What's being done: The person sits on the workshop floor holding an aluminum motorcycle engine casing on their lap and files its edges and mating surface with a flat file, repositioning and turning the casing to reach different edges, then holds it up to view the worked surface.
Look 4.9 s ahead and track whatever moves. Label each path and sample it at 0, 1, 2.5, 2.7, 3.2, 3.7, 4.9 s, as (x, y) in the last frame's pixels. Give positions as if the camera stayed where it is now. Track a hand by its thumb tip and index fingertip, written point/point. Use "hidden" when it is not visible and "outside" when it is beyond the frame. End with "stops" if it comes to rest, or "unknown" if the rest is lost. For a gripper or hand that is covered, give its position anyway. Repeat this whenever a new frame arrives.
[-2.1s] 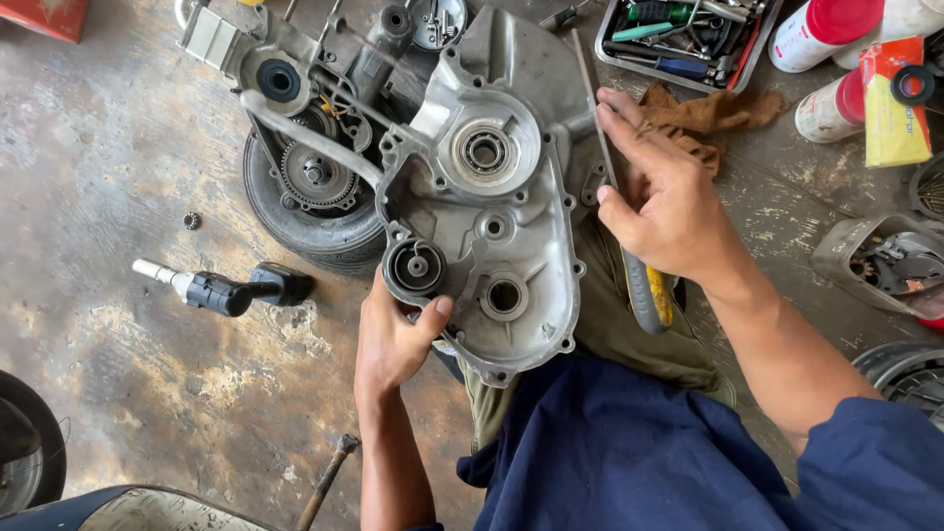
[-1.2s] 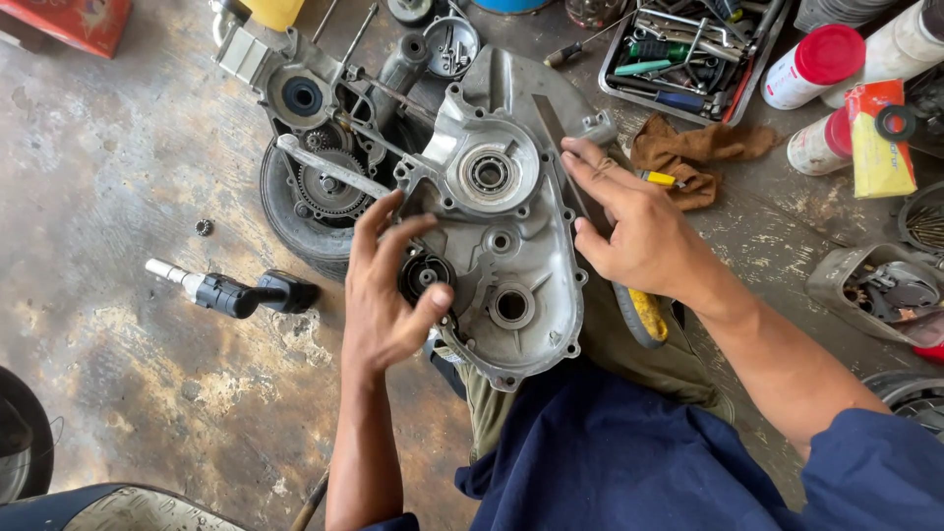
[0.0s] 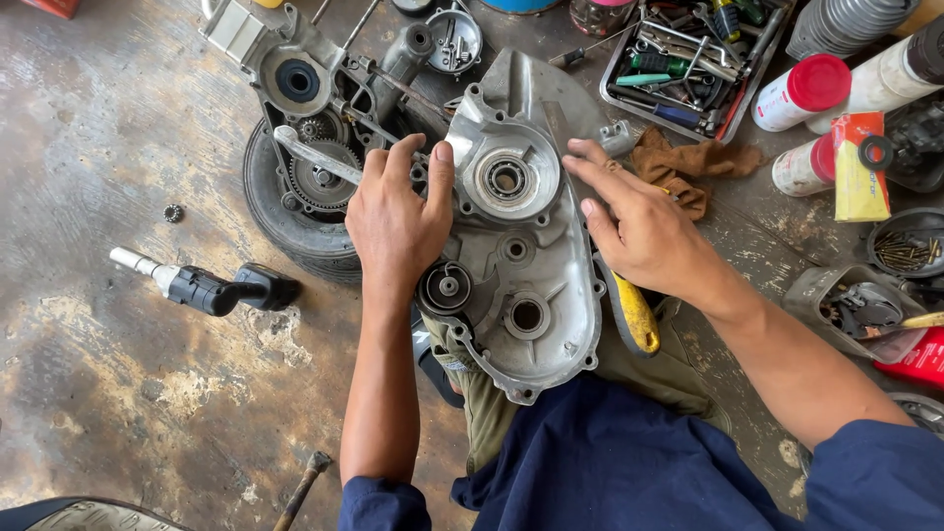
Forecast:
aluminum engine casing half: (513, 229) (513, 234) (521, 242) (520, 239) (525, 255) (531, 252) (534, 229)
flat file with yellow and gray handle: (597, 236) (605, 231) (608, 218) (604, 214) (639, 234) (705, 233) (699, 173)
left hand: (446, 147)/(421, 142) (437, 159)/(415, 142) (477, 189)/(435, 158) (488, 196)/(433, 156) (492, 211)/(448, 163) (501, 210)/(455, 147) (530, 177)/(522, 99)
right hand: (594, 207)/(569, 162) (575, 179)/(560, 152) (576, 184)/(572, 143) (576, 214)/(575, 133) (625, 231)/(649, 153) (702, 255)/(707, 157) (698, 209)/(688, 145)

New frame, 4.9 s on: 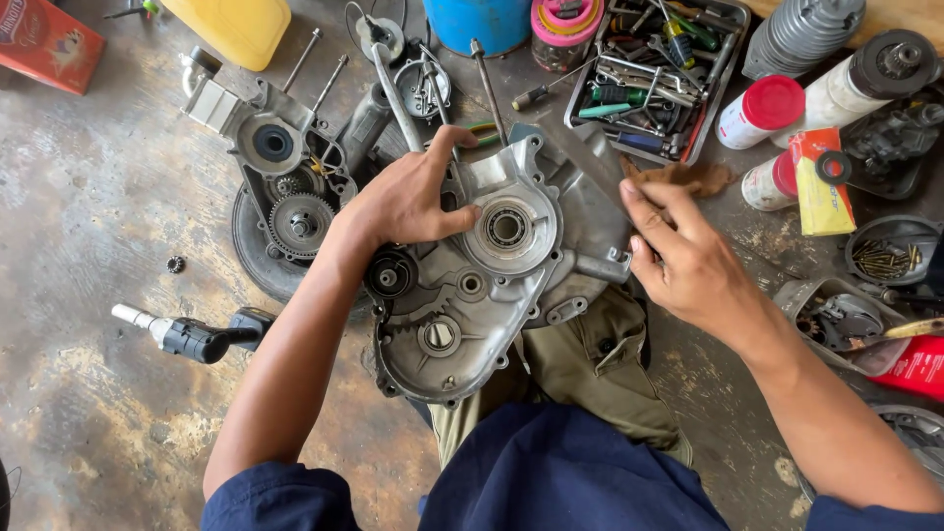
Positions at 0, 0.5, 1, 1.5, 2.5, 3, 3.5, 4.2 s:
flat file with yellow and gray handle: (631, 207) (589, 201) (584, 198) (585, 194) (629, 228) (651, 246) (627, 224) (605, 207)
left hand: (477, 219)/(466, 147) (476, 207)/(467, 140) (473, 204)/(465, 141) (459, 203)/(473, 112) (474, 201)/(537, 165) (472, 211)/(543, 173) (477, 214)/(520, 124) (475, 213)/(472, 89)
right hand: (636, 239)/(617, 182) (602, 232)/(564, 183) (596, 222)/(550, 177) (597, 218)/(555, 173) (624, 239)/(608, 199) (676, 267)/(646, 230) (661, 251)/(630, 215) (640, 233)/(608, 196)

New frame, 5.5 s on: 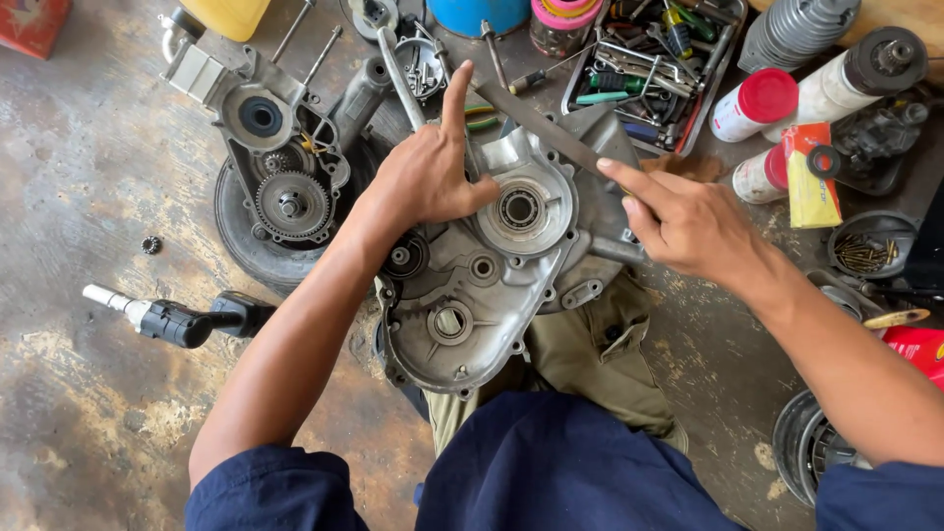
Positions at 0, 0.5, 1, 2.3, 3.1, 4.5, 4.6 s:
flat file with yellow and gray handle: (605, 168) (612, 198) (603, 164) (602, 157) (608, 173) (605, 165) (610, 184)
right hand: (637, 199)/(606, 161) (643, 229)/(615, 187) (629, 191)/(604, 156) (633, 182)/(606, 146) (637, 199)/(615, 160) (637, 188)/(611, 153) (640, 214)/(614, 176)

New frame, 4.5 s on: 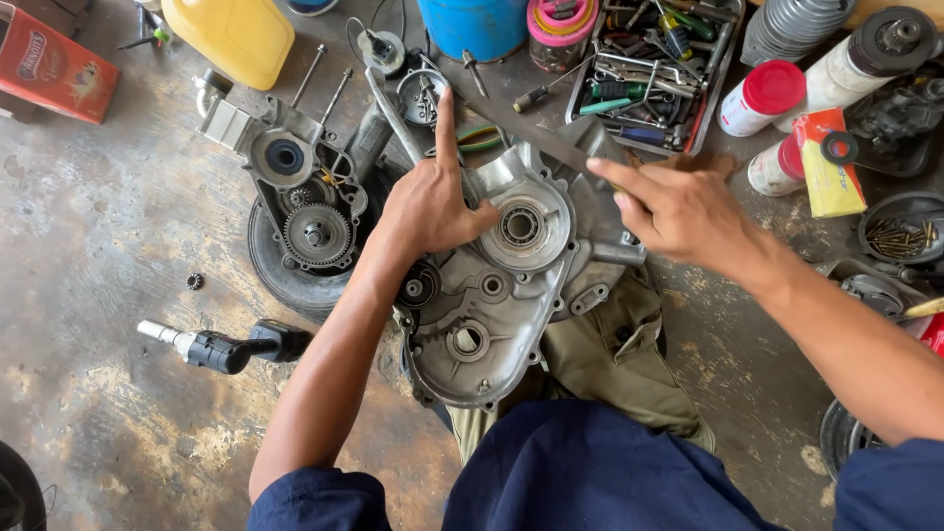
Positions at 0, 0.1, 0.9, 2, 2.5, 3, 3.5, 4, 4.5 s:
flat file with yellow and gray handle: (593, 168) (600, 186) (595, 166) (611, 193) (610, 192) (587, 176) (586, 178) (603, 197) (598, 194)
right hand: (629, 187)/(597, 156) (633, 212)/(602, 178) (629, 183)/(597, 153) (644, 215)/(616, 185) (645, 211)/(615, 188) (630, 201)/(587, 163) (605, 199)/(561, 158) (619, 203)/(584, 177) (607, 203)/(582, 184)

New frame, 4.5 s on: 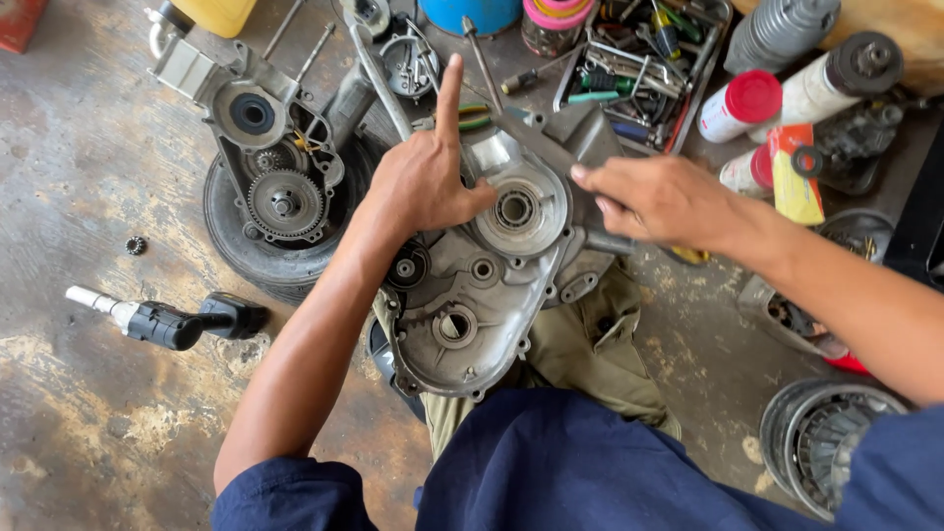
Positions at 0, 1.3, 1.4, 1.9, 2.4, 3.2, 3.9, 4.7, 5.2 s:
aluminum engine casing half: (496, 252) (494, 253) (496, 252) (497, 253) (496, 255) (498, 255) (504, 261) (510, 250) (508, 274)
flat file with yellow and gray handle: (596, 186) (598, 189) (593, 169) (600, 180) (587, 165) (591, 179) (659, 119) (660, 144) (656, 161)
left hand: (482, 180)/(445, 58) (476, 181)/(441, 57) (477, 179)/(444, 57) (476, 183)/(444, 59) (476, 185)/(440, 63) (479, 184)/(436, 63) (493, 193)/(467, 77) (512, 196)/(509, 107) (572, 158)/(534, 132)
right hand: (604, 195)/(581, 174) (608, 205)/(581, 175) (599, 183)/(579, 160) (606, 187)/(580, 165) (595, 178)/(566, 154) (600, 188)/(575, 168) (667, 124)/(662, 79) (671, 162)/(672, 114) (666, 172)/(667, 125)

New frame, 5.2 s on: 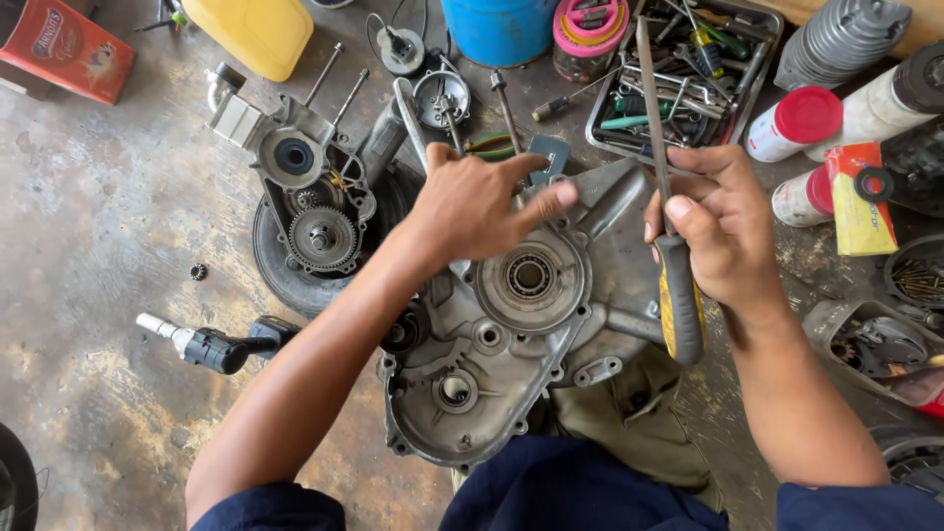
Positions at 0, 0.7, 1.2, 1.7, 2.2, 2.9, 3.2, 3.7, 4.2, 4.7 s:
aluminum engine casing half: (506, 319) (501, 317) (499, 316) (500, 314) (501, 304) (499, 300) (498, 304) (498, 307) (498, 305) (502, 300)
flat file with yellow and gray handle: (665, 199) (670, 185) (666, 183) (663, 179) (666, 164) (678, 169) (672, 171) stops
left hand: (567, 200)/(537, 164) (579, 262)/(522, 190) (562, 205)/(539, 177) (509, 85)/(491, 102) (434, 197)/(417, 180) (442, 217)/(448, 217) (422, 244)/(432, 203) (394, 271)/(428, 212) (396, 263)/(427, 210) (476, 227)/(434, 211)
right hand: (677, 212)/(676, 159) (689, 193)/(686, 152) (682, 198)/(683, 154) (679, 198)/(679, 155) (676, 185)/(682, 140) (688, 184)/(695, 142) (683, 184)/(688, 141) (685, 186)/(690, 143) (681, 181)/(685, 139) (678, 180)/(685, 140)

